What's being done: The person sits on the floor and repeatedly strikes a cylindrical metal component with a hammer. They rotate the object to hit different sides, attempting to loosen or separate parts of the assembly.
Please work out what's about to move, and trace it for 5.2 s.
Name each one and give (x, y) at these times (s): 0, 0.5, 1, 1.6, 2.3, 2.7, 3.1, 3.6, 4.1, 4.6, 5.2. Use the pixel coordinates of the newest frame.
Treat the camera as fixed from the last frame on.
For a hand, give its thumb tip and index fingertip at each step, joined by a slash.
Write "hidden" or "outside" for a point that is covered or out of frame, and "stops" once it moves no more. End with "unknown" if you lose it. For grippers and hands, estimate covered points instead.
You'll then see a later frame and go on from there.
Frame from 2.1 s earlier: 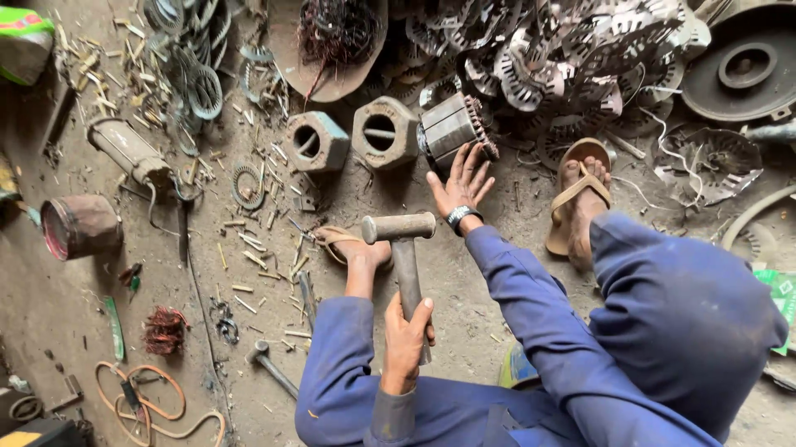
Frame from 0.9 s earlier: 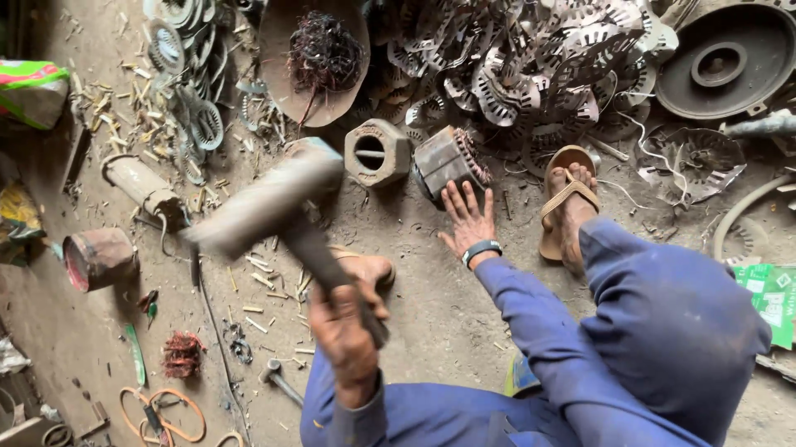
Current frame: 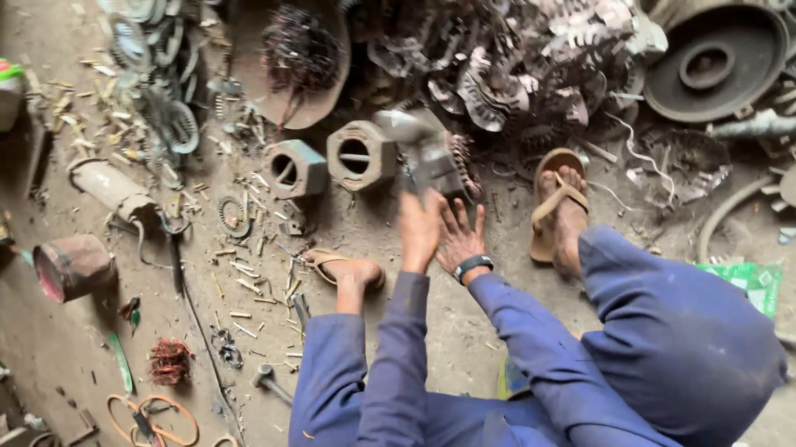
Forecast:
large steel hammer with pipe handle: (413, 151) (410, 276) (440, 297) (334, 286) (377, 208) (426, 212) (413, 295) (434, 303) (441, 291) (558, 202) (524, 177)
cylindrical metal motor stator: (444, 169) (444, 164) (451, 176) (450, 193) (448, 193) (452, 194) (452, 189) (463, 206) (460, 214) (467, 212) (486, 249)
left hand: (416, 178)/(411, 184) (427, 272)/(433, 281) (445, 277)/(449, 283) (378, 310)/(356, 296) (417, 232)/(399, 221) (444, 238)/(437, 225) (442, 307)/(434, 304) (458, 317)/(449, 313) (466, 316)/(442, 302) (446, 207)/(428, 198) (458, 257)/(435, 241)
right hand: (429, 250)/(431, 199) (432, 212)/(440, 162) (433, 234)/(424, 167) (440, 248)/(424, 209) (429, 249)/(417, 212) (437, 253)/(422, 218) (447, 231)/(425, 203) (451, 254)/(442, 207) (476, 243)/(467, 244) (539, 212)/(542, 214) (507, 192)/(514, 175)

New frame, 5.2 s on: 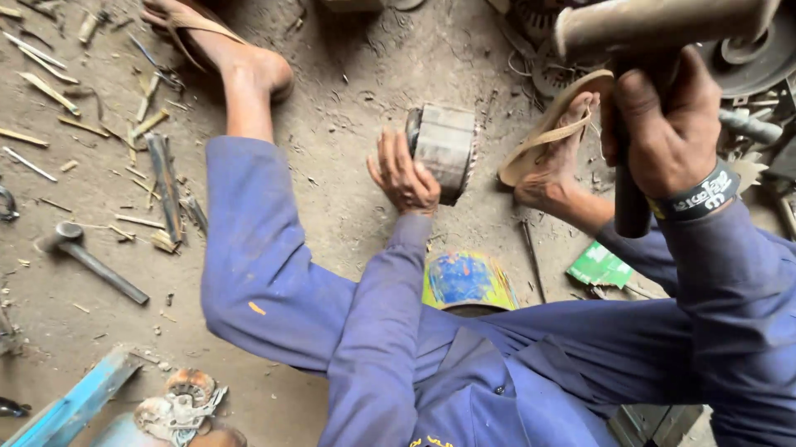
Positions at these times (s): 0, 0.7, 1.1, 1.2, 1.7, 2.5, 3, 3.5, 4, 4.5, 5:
large steel hammer with pipe handle: (653, 68) (640, 130) (654, 184) (635, 199) (502, 202) (624, 152) (503, 203) (515, 175) (558, 142) (618, 125) (536, 177)
cylindrical metal motor stator: (442, 153) (445, 155) (441, 142) (439, 146) (427, 167) (428, 170) (429, 164) (432, 171) stops
left hand: (422, 151)/(402, 121) (409, 133)/(413, 124) (405, 123)/(409, 115) (403, 126)/(407, 118) (394, 163)/(398, 155) (388, 155)/(391, 146) (393, 149)/(396, 150) (393, 163)/(396, 154) (391, 163)/(393, 156) (398, 161)/(401, 155) (400, 154)/(403, 153)
right hand: (626, 79)/(624, 62) (621, 134)/(628, 93) (640, 170)/(645, 154) (651, 156)/(657, 147) (495, 206)/(502, 189) (590, 164)/(610, 169) (497, 214)/(514, 202) (516, 189)/(523, 176) (526, 172)/(542, 160) (581, 156)/(584, 155) (528, 190)/(540, 186)

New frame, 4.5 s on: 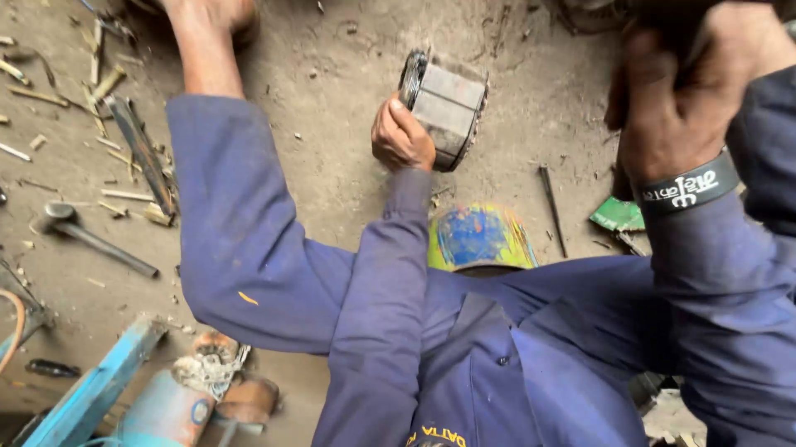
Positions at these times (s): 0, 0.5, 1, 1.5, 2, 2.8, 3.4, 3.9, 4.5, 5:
large steel hammer with pipe handle: (678, 31) (561, 110) (552, 101) (536, 110) (534, 101) (640, 106) (563, 104) (529, 115) (600, 89) (602, 80)
cylindrical metal motor stator: (443, 109) (442, 108) (441, 107) (439, 110) (437, 108) (445, 106) (430, 121) (424, 122) (430, 119) (432, 118)
left hand: (395, 104)/(399, 97) (397, 95)/(401, 94) (394, 98)/(397, 91) (388, 97)/(391, 91) (385, 96)/(392, 88) (395, 82)/(406, 76) (373, 113)/(381, 103) (367, 108)/(376, 101) (374, 102)/(380, 95) (374, 100)/(381, 91)
right hand: (623, 79)/(627, 78) (551, 128)/(566, 121) (530, 117)/(545, 115) (535, 112)/(548, 91) (520, 120)/(529, 112) (611, 113)/(618, 110) (548, 111)/(547, 123) (520, 129)/(524, 123) (575, 100)/(608, 90) (572, 93)/(608, 78)

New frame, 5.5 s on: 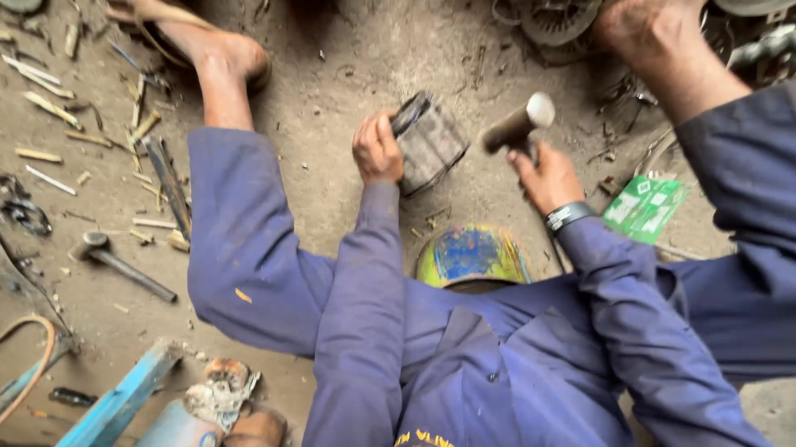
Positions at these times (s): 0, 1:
large steel hammer with pipe handle: (520, 139) (387, 194)
cylindrical metal motor stator: (427, 143) (397, 125)
left hand: (382, 117)/(394, 111) (424, 213)/(397, 185)
right hand: (506, 149)/(522, 149) (442, 116)/(427, 109)

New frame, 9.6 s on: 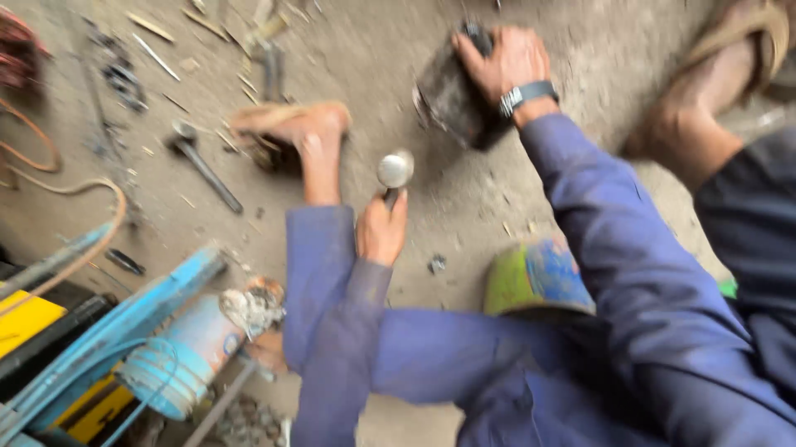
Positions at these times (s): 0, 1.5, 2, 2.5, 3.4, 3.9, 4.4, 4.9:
large steel hammer with pipe handle: (393, 184) (340, 204) (390, 193) (432, 195) (454, 220) (422, 213) (449, 185) (432, 185)
cylindrical metal motor stator: (464, 91) hidden hidden (466, 92) (461, 92) (460, 94) (463, 90) (488, 85)
left hand: (409, 186)/(397, 186) (361, 238)/(369, 225) (409, 205)/(409, 217) (446, 199)/(438, 204) (458, 249)/(443, 232) (439, 209)/(430, 216) (460, 213)/(443, 217) (449, 200)/(448, 210)

